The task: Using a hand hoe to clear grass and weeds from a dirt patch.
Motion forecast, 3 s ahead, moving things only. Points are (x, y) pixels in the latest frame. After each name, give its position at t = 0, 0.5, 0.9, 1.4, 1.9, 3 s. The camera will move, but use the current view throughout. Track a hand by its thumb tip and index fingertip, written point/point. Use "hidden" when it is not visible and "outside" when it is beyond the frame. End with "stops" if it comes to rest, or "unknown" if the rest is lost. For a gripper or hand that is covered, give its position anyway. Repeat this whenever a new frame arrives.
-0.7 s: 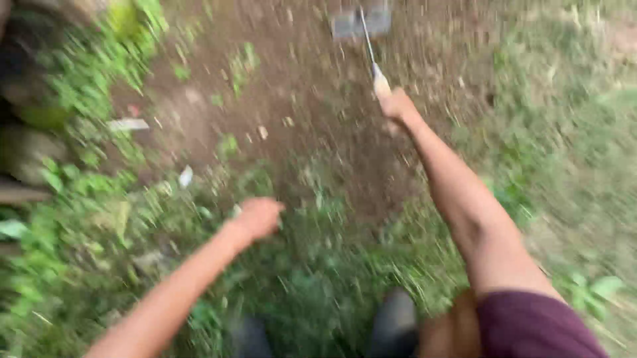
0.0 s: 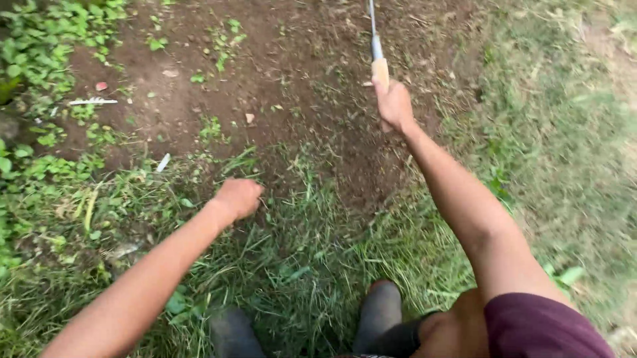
hand hoe with wooden handle: (376, 42) (371, 212) (376, 60) (357, 61) (415, 103) (447, 103)
left hand: (255, 203)/(254, 197) (302, 211)/(301, 177) (291, 200)/(297, 196) (278, 195)/(282, 199) (316, 200)/(326, 190) (297, 190)/(296, 189)
right hand: (375, 75)/(377, 95) (382, 252)/(382, 269) (366, 93)/(365, 113) (355, 75)/(351, 95) (418, 130)/(416, 149) (448, 135)/(448, 152)

